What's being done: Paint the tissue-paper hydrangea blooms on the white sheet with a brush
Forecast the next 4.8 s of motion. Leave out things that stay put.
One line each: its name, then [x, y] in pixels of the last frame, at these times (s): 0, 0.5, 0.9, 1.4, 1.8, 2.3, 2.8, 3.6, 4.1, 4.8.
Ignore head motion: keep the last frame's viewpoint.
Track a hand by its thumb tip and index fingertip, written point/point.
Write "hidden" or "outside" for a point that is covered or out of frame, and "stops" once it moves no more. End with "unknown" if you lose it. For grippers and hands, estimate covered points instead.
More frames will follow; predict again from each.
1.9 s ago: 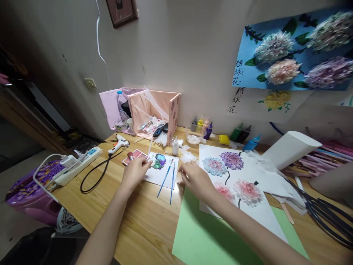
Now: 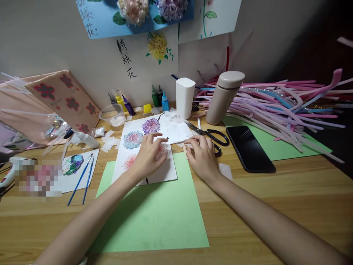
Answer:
wooden stick: [185, 149] [185, 149] [185, 149] [187, 149] [187, 152] [180, 158] [177, 163] [173, 166] [176, 163] [175, 167]
left hand: [166, 151]/[169, 142] [182, 156]/[187, 150] [181, 153]/[186, 153] [164, 175]/[167, 176] [156, 158]/[160, 157] [155, 156]/[161, 156] [159, 162]/[160, 161] [163, 180]/[169, 177] stops
right hand: [190, 147]/[185, 144] [193, 146]/[190, 134] [195, 145]/[189, 137] [189, 152]/[192, 151] [200, 160]/[199, 161] [190, 161]/[195, 166] [187, 167]/[190, 170] [180, 170]/[184, 176] [185, 167]/[190, 173] [185, 178]/[186, 182]

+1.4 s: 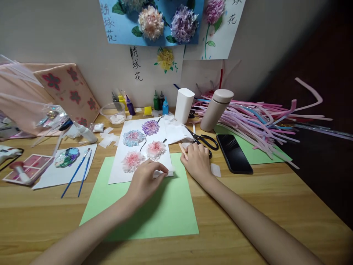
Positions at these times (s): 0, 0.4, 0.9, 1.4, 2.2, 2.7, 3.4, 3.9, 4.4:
wooden stick: [183, 150] [184, 153] [179, 156] [175, 161] [172, 163] [175, 160] [172, 165] [172, 160] [173, 162]
left hand: [163, 171]/[166, 172] [155, 156]/[159, 155] [155, 154]/[160, 154] [159, 159]/[160, 158] [161, 176]/[166, 174] stops
right hand: [185, 153]/[187, 152] [195, 160]/[193, 161] [188, 159]/[192, 163] [184, 164]/[187, 167] [178, 166]/[182, 172] [183, 164]/[187, 169] [181, 175]/[181, 178] [182, 168]/[183, 174] [186, 169]/[186, 175]

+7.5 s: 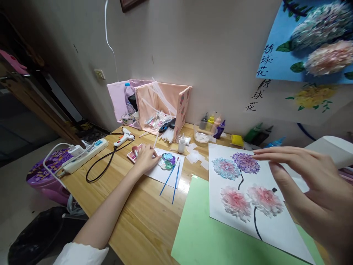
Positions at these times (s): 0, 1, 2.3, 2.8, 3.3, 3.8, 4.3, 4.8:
flower-shaped paint palette: [167, 161] [178, 172] [187, 173] stops
green paint bottle: [253, 134] [253, 134] [249, 132] [251, 131] [195, 166] [185, 180] [166, 155] [157, 150]
left hand: [161, 156]/[157, 158] [173, 167]/[165, 172] [183, 169]/[176, 183] [184, 172]/[176, 185] [190, 183]/[188, 164] [192, 189]/[183, 189] [172, 160]/[168, 160] [161, 155]/[160, 154]
right hand: [271, 167]/[257, 161] [254, 157]/[252, 159] [245, 122]/[249, 119] [259, 122]/[259, 123] [207, 157]/[207, 159] [203, 174]/[201, 176] [198, 154]/[195, 155] [166, 154]/[167, 148]

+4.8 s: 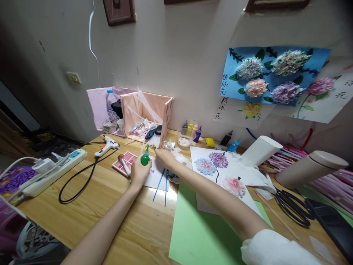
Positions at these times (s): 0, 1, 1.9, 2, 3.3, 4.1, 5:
flower-shaped paint palette: [174, 177] [174, 177] [174, 177] [174, 177] [174, 177] hidden [180, 182]
green paint bottle: [145, 158] [142, 156] [135, 152] [136, 152] [139, 154] [161, 161] [211, 161]
left hand: [151, 160]/[149, 160] [147, 158]/[145, 158] [148, 151]/[144, 151] [150, 152]/[145, 152] [149, 154]/[146, 154] unknown
right hand: [155, 160]/[155, 155] [156, 154]/[152, 154] [153, 160]/[156, 158] [153, 160]/[155, 158] [147, 152]/[148, 148] [163, 173]/[159, 164] [205, 162]/[205, 161]

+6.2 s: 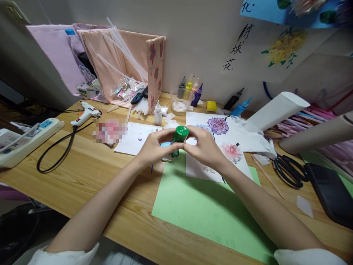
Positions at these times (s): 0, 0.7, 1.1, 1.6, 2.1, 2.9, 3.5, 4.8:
green paint bottle: [180, 135] [179, 139] [177, 138] [177, 138] [177, 138] [179, 134] [182, 123] [178, 107]
left hand: [185, 147]/[185, 132] [184, 145]/[185, 138] [180, 143]/[182, 135] [175, 144]/[181, 135] [174, 143]/[181, 135] [177, 136]/[181, 127] [188, 130]/[189, 120] [182, 110]/[181, 109]
right hand: [181, 143]/[179, 140] [184, 144]/[183, 146] [180, 143]/[181, 144] [179, 142]/[182, 145] [179, 142]/[183, 145] [174, 139]/[179, 138] [188, 120]/[184, 120] [224, 97]/[219, 96]

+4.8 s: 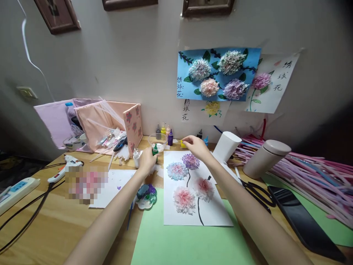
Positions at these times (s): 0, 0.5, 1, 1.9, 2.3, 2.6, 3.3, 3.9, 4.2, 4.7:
white paint bottle: [136, 158] [136, 157] [152, 170] [150, 182] [149, 183] stops
left hand: [159, 154]/[157, 153] [142, 161]/[137, 157] [156, 181]/[152, 163] [150, 190]/[151, 175] [150, 191]/[154, 183] [151, 190]/[152, 184] [150, 190]/[151, 188] stops
right hand: [184, 143]/[181, 142] [158, 152]/[156, 155] [160, 167]/[157, 168] [149, 191]/[148, 185] [152, 190]/[150, 189] [153, 189]/[150, 190] stops

